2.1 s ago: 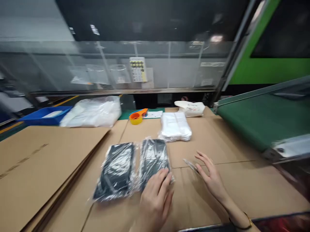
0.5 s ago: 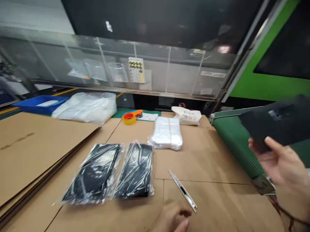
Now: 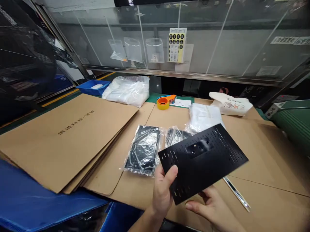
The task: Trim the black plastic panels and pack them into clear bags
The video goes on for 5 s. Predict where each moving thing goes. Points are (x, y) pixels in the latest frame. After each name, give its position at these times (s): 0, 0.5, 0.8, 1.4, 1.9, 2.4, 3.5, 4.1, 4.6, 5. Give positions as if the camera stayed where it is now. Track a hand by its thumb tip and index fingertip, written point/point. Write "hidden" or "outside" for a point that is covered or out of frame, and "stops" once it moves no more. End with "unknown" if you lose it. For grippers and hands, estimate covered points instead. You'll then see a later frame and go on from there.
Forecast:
black perforated plastic panel: (203, 162) (211, 192) (227, 192) (241, 191) (242, 176) (239, 176) (249, 163) (286, 149) (279, 148) (266, 147)
left hand: (175, 166)/(178, 157) (162, 172)/(168, 186) (195, 179)/(186, 169) (184, 151)/(188, 159) (191, 155)/(191, 142) (181, 154)/(180, 140) (205, 148)/(211, 135) (201, 130)/(205, 126) (201, 127)/(200, 127) (206, 126)/(203, 125)
right hand: (185, 203)/(182, 185) (252, 179)/(241, 176) (263, 183)/(250, 178) (273, 184)/(258, 181) (281, 180)/(259, 171) (261, 191)/(252, 181) (258, 180)/(253, 173) (272, 168)/(266, 175) (269, 168)/(261, 167) (260, 168)/(253, 165)

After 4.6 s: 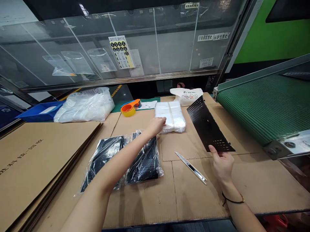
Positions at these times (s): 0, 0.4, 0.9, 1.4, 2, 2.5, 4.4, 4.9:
black perforated plastic panel: (208, 126) (201, 128) (194, 131) (189, 133) (183, 134) (193, 134) (173, 160) (186, 150)
clear plastic bag: (170, 117) (170, 117) (169, 117) (167, 117) (167, 117) (166, 117) (165, 146) (185, 155)
left hand: (164, 124)/(163, 124) (168, 123)/(166, 122) (170, 119)/(167, 122) (171, 120)/(167, 123) (170, 119)/(167, 121) (164, 117)/(162, 116) (182, 157)/(186, 152) (193, 191)/(196, 188)
right hand: (210, 145)/(210, 145) (205, 146)/(204, 146) (199, 149)/(198, 151) (193, 151)/(194, 155) (189, 150)/(192, 159) (196, 152)/(194, 151) (177, 191)/(180, 191) (188, 176)/(187, 177)

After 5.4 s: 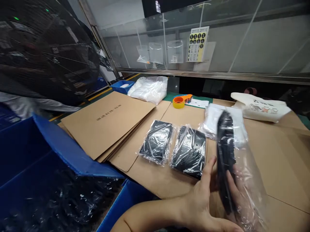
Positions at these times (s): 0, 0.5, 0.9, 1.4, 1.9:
black perforated plastic panel: (227, 161) (186, 147) (172, 142) (157, 140) (156, 140)
clear plastic bag: (235, 168) (189, 152) (172, 144) (157, 142) (156, 141)
left hand: outside/(213, 157) (187, 181)/(189, 175) (154, 160)/(157, 161) (143, 150)/(143, 151) (137, 149)/(137, 145)
right hand: (219, 193)/(224, 171) (193, 174)/(187, 159) (178, 180)/(168, 166) (185, 185)/(177, 178) (190, 186)/(183, 181)

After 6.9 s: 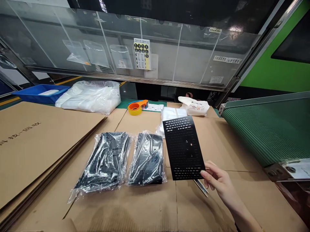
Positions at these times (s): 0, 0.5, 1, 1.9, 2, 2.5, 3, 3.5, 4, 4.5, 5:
black perforated plastic panel: (184, 148) (181, 150) (177, 153) (157, 197) (156, 198) (156, 203) (157, 203) (156, 201) (155, 200) stops
silver utility knife: (201, 186) (201, 186) (201, 186) (189, 167) (193, 171) (171, 168) (173, 174) (172, 168) (171, 171) stops
right hand: (201, 170)/(196, 169) (199, 171)/(193, 171) (195, 178)/(190, 179) (194, 175)/(189, 174) (195, 178)/(187, 172) (184, 175)/(173, 164) (189, 187)/(174, 172) (188, 177)/(175, 165) (187, 180)/(173, 166) (188, 180)/(172, 167) (188, 179)/(173, 163)

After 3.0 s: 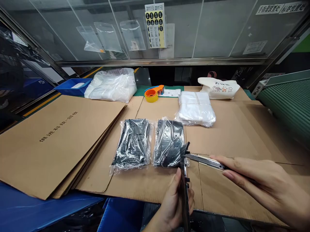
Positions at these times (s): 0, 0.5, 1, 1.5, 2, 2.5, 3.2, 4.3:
black perforated plastic panel: (185, 185) (183, 183) (183, 182) (182, 182) (181, 183) (182, 183) (189, 174) (207, 149)
silver utility knife: (207, 162) (205, 156) (204, 159) (204, 160) (205, 159) (206, 158) (213, 152) hidden
left hand: (178, 169)/(187, 185) (178, 168)/(186, 182) (177, 166)/(184, 181) (177, 167)/(182, 181) (176, 168)/(182, 183) (177, 171)/(182, 183) (172, 161)/(168, 153) (187, 165)/(171, 139)
right hand: (227, 177)/(207, 160) (223, 166)/(206, 152) (224, 169)/(205, 153) (225, 170)/(205, 154) (225, 169)/(206, 151) (227, 169)/(209, 149) (216, 155)/(212, 149) (244, 147)/(223, 144)

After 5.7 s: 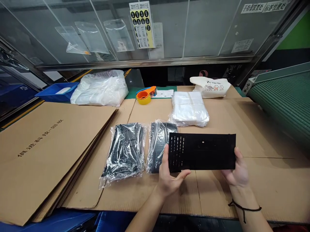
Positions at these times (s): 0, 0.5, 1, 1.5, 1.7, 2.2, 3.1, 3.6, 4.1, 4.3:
black perforated plastic panel: (202, 151) (197, 149) (195, 154) (196, 158) (195, 160) (193, 161) (192, 160) (189, 169) (194, 160) (195, 159)
left hand: (185, 170)/(165, 146) (175, 161)/(159, 146) (185, 166)/(189, 153) (192, 196)/(192, 180) (197, 190)/(194, 176) (186, 172)/(194, 171) (170, 165)/(174, 162) (152, 157)/(154, 141) (162, 163)/(153, 147) (172, 168)/(155, 148)
right hand: (234, 146)/(225, 142) (234, 150)/(222, 147) (228, 155)/(218, 153) (231, 157)/(216, 157) (230, 158)/(217, 154) (225, 160)/(212, 162) (227, 161)/(214, 163) (218, 174)/(209, 165) (214, 168)/(242, 145) (215, 165)/(238, 142)

